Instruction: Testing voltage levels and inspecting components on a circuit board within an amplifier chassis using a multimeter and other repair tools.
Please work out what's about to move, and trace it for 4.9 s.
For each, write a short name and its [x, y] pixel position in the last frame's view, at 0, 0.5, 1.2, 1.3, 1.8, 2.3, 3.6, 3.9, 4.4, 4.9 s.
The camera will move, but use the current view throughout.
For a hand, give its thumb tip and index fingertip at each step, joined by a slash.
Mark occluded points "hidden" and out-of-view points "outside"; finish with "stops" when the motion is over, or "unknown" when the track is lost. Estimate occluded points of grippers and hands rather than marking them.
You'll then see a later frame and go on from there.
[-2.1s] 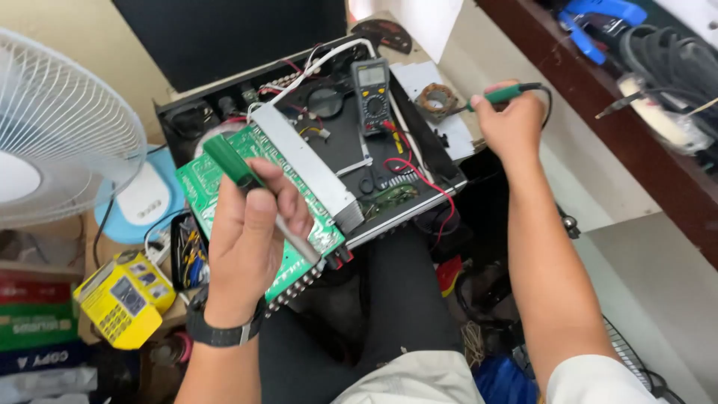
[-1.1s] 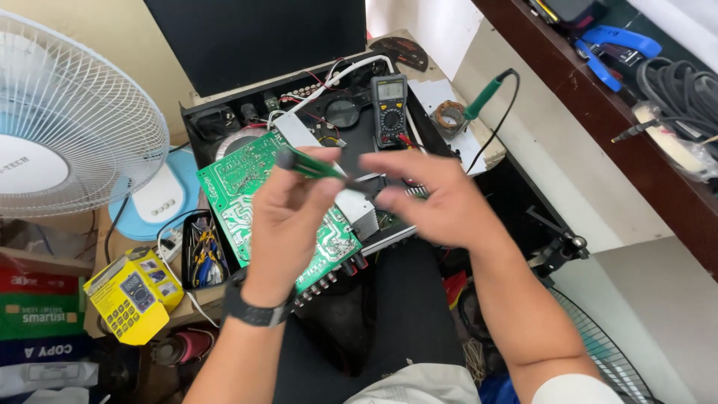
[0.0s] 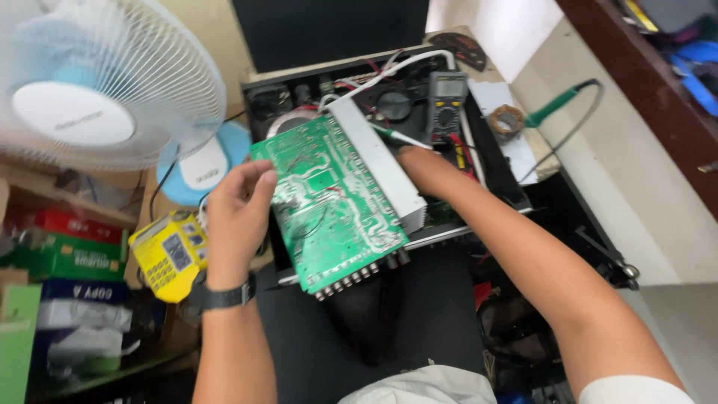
green circuit board with aluminium heatsink: [337, 196] [337, 196] [344, 187] [344, 183] [358, 115] [336, 154] [344, 176] [341, 165] stops
left hand: [269, 175]/[268, 163] [256, 171]/[246, 159] [260, 167]/[257, 161] [255, 164]/[253, 156] [243, 143]/[249, 128] [245, 158]/[253, 141] [256, 181]/[263, 167] stops
right hand: [398, 175]/[397, 171] [402, 106]/[399, 105] [343, 143]/[371, 125] [348, 137]/[373, 117] [363, 56]/[384, 53] [319, 111]/[313, 92] [293, 151]/[275, 140] [283, 159]/[272, 154] [282, 163]/[276, 161] [283, 162]/[277, 160]

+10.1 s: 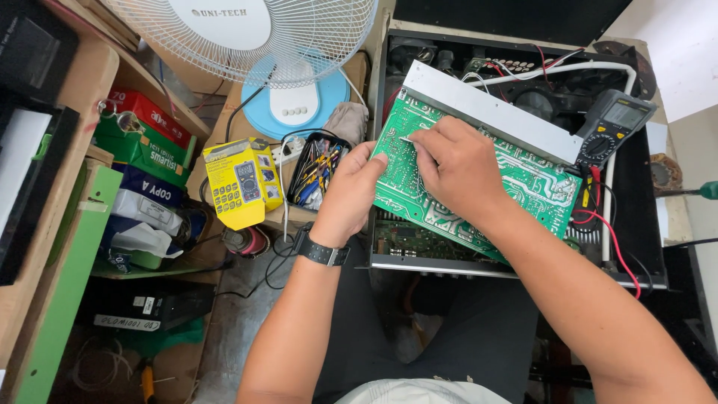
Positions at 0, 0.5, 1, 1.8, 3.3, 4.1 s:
green circuit board with aluminium heatsink: [478, 165] [477, 166] [477, 165] [458, 170] [473, 172] [614, 91]
left hand: [380, 156]/[392, 144] [380, 155]/[393, 143] [381, 155]/[394, 144] [376, 158]/[380, 140] [371, 148]/[378, 137] [419, 138]/[414, 117]
right hand: [422, 139]/[413, 140] [420, 141]/[413, 140] [421, 140]/[412, 141] [607, 204]/[605, 192] [486, 149]/[488, 122] [642, 172]/outside

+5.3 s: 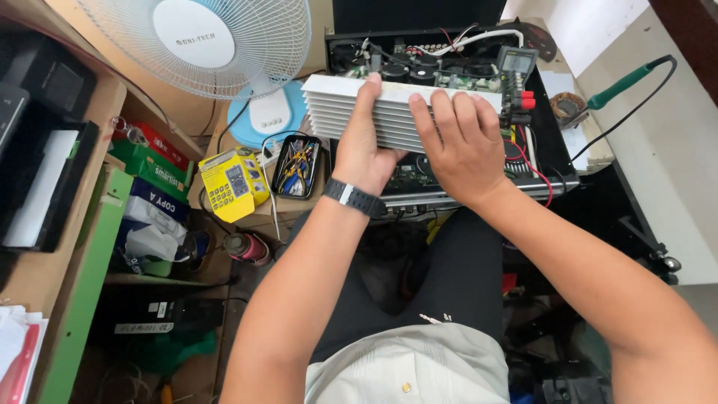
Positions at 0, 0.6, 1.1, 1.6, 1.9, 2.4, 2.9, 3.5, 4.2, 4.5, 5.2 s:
green circuit board with aluminium heatsink: [413, 101] [395, 101] [390, 138] [392, 169] [392, 170] [373, 188] [369, 187] [399, 172] [385, 166] stops
metal tweezers: hidden hidden hidden hidden hidden [492, 131] [478, 138] [467, 69] [399, 85] stops
left hand: [379, 78]/[383, 87] [339, 90]/[352, 94] [324, 89]/[359, 90] [340, 120]/[360, 122] [344, 126]/[356, 106] [331, 128]/[340, 137] [314, 146]/[336, 139] [353, 143]/[364, 131] [353, 126]/[362, 134] stops
right hand: [433, 118]/[417, 100] [379, 190]/[404, 146] [457, 146]/[454, 130] [445, 124]/[438, 115] [446, 132]/[437, 124] [511, 126]/[503, 119] [484, 141]/[479, 136] [449, 75]/[444, 64] [400, 92]/[393, 82] [398, 93]/[389, 86] [399, 94]/[394, 88]

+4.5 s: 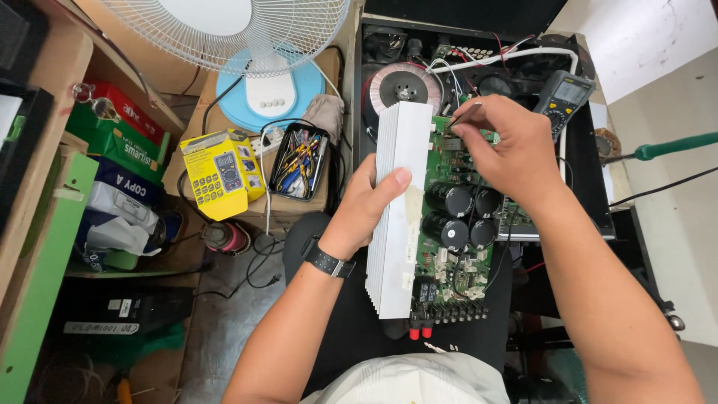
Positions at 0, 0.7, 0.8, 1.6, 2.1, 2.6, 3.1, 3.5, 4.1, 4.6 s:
green circuit board with aluminium heatsink: [438, 215] [437, 216] [436, 217] [437, 217] [417, 228] [424, 226] [433, 226] [433, 227] [451, 227] [450, 224]
metal tweezers: [464, 116] [467, 120] [466, 119] [528, 113] [508, 145] [507, 150] [507, 151] [508, 153] [498, 159] [500, 159]
left hand: [411, 164]/[406, 163] [412, 168]/[408, 163] [409, 169]/[407, 163] [395, 180]/[397, 155] [357, 199]/[365, 152] [370, 203]/[372, 148] [382, 208]/[386, 147] [383, 210]/[389, 148] [399, 205]/[412, 145] [398, 204]/[410, 149]
right hand: [461, 124]/[454, 115] [461, 124]/[457, 118] [460, 124]/[457, 119] [510, 122]/[521, 110] [497, 147]/[504, 138] [500, 149]/[503, 143] [498, 148]/[502, 147] [497, 149]/[503, 150] [490, 154]/[500, 152] [486, 154]/[493, 151]

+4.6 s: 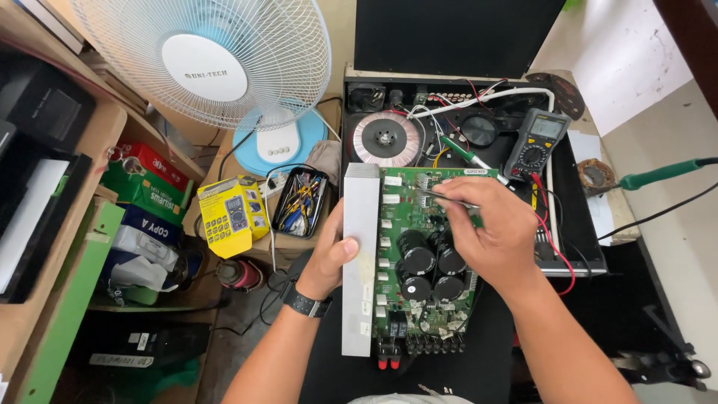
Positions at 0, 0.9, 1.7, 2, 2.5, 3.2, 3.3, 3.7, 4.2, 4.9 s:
metal tweezers: [451, 200] [472, 210] [461, 206] [460, 205] [469, 204] [470, 204] [466, 204] [464, 204] stops
left hand: [359, 243]/[378, 192] [330, 241]/[345, 205] [332, 243]/[348, 206] [339, 243]/[373, 193] [351, 250]/[374, 198] [361, 245]/[377, 199] [362, 245]/[376, 199] [363, 246]/[377, 202] [359, 243]/[377, 193] [358, 247]/[375, 194]
right hand: [439, 195]/[442, 193] [456, 213]/[469, 211] [454, 209]/[459, 206] [453, 208]/[460, 205] [458, 204]/[465, 202] [455, 202]/[467, 206] [453, 202]/[462, 205] [456, 203]/[467, 205] [459, 203]/[464, 205] [457, 203]/[460, 204]

